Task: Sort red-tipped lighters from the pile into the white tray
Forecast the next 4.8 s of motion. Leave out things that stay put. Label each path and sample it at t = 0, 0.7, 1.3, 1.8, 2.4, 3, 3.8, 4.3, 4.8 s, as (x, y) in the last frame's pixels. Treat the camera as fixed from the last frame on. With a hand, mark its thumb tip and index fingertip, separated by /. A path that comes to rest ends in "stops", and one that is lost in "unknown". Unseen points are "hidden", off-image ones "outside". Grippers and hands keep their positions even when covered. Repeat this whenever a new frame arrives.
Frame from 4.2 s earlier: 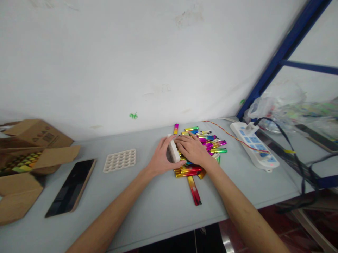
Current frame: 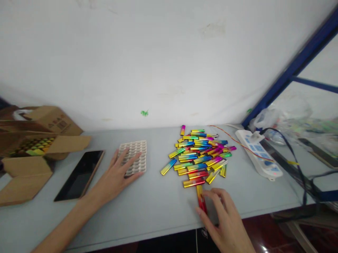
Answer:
white slotted tray half: (134, 166) (157, 170) (159, 173) (158, 172) (154, 173) stops
white slotted tray half: (133, 149) (157, 153) (156, 154) (154, 154) stops
red-tipped gold lighter: (201, 200) (203, 183) (193, 168) (180, 149) (161, 148) (145, 144) (139, 137) (141, 143) (143, 144)
left hand: (141, 173)/(141, 154) (163, 177)/(163, 158) (165, 179)/(162, 160) (161, 180)/(162, 159) (166, 142)/(168, 150) (148, 137)/(146, 151) (141, 131)/(144, 133) (143, 141)/(144, 140) (143, 144)/(145, 145)
right hand: (201, 208)/(202, 196) (203, 185)/(203, 180) (191, 164)/(192, 162) (179, 147)/(179, 148) (168, 138)/(167, 140) (177, 146)/(172, 145) (160, 165)/(156, 154) (160, 168)/(156, 159) (160, 168)/(156, 158)

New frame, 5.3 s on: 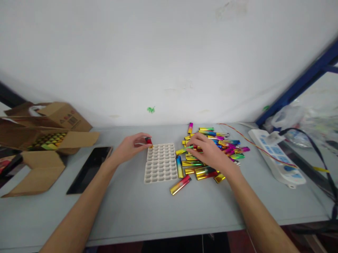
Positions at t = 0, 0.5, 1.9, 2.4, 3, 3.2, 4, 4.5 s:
red-tipped gold lighter: (181, 185) (180, 186) (160, 148) (157, 146) (146, 128) (152, 134) (154, 141) (154, 141)
left hand: (152, 145)/(151, 139) (131, 134)/(134, 140) (169, 145)/(161, 158) (164, 145)/(158, 154) (150, 125)/(153, 126) (157, 133)/(157, 132) (157, 145)/(155, 139) (156, 147)/(155, 139)
right hand: (187, 149)/(185, 147) (186, 185)/(182, 182) (183, 147)/(180, 141) (182, 150)/(179, 142) (171, 169)/(168, 161) (169, 172)/(164, 159) (177, 157)/(173, 149) (210, 148)/(209, 148)

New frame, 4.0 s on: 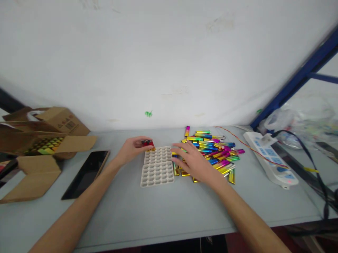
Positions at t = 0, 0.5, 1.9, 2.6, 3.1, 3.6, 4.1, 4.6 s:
red-tipped gold lighter: hidden (203, 177) (200, 180) (168, 157) (155, 148) (152, 153) (152, 153) (155, 135)
left hand: (154, 148)/(153, 143) (153, 151)/(152, 143) (162, 162)/(158, 169) (171, 163)/(172, 160) (161, 147)/(161, 153) (160, 152)/(152, 161) (163, 152)/(156, 161) (161, 130)/(158, 129)
right hand: (173, 160)/(170, 152) (207, 151)/(206, 150) (207, 182)/(202, 179) (169, 152)/(176, 151) (183, 148)/(182, 148) (179, 151)/(179, 155) (178, 152)/(179, 156) (170, 167)/(170, 162)

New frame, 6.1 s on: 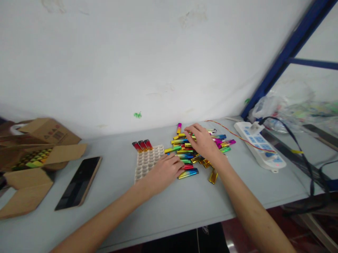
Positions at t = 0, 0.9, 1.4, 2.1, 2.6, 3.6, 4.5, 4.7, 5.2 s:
red-tipped gold lighter: (187, 167) (155, 151) (146, 157) (142, 149) (152, 139) (153, 143) stops
left hand: (185, 169)/(183, 168) (163, 152)/(162, 153) (149, 149)/(146, 163) (142, 138)/(150, 145) (156, 139)/(156, 138) (158, 145)/(157, 145) (191, 148)/(192, 145) (189, 151)/(190, 148) (187, 149)/(188, 148)
right hand: (187, 132)/(183, 132) (183, 135)/(179, 134) (180, 139)/(178, 139) (180, 140)/(176, 139) (178, 141)/(175, 142) (182, 138)/(180, 140) (211, 122)/(208, 122) (219, 118)/(216, 118) (221, 117)/(217, 118)

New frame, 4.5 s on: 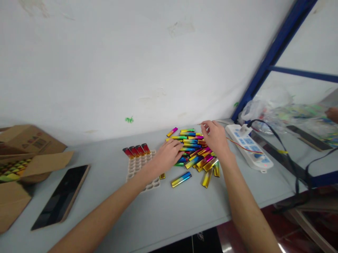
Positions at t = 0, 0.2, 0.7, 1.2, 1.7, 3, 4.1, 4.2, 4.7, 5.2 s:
red-tipped gold lighter: hidden hidden hidden (181, 149) (155, 151) (138, 160) (149, 145) (150, 147) stops
left hand: (184, 152)/(185, 149) (182, 156)/(184, 153) (181, 153)/(182, 153) (179, 149)/(179, 148) (158, 156)/(159, 160) (138, 149)/(144, 162) (153, 148)/(153, 148) (154, 149)/(153, 149) (153, 151)/(153, 151) (151, 153)/(155, 145)
right hand: (203, 126)/(200, 126) (210, 122)/(208, 122) (212, 121)/(209, 122) (204, 125)/(200, 126) (194, 130)/(192, 131) (171, 149)/(169, 149) (152, 181)/(150, 175) stops

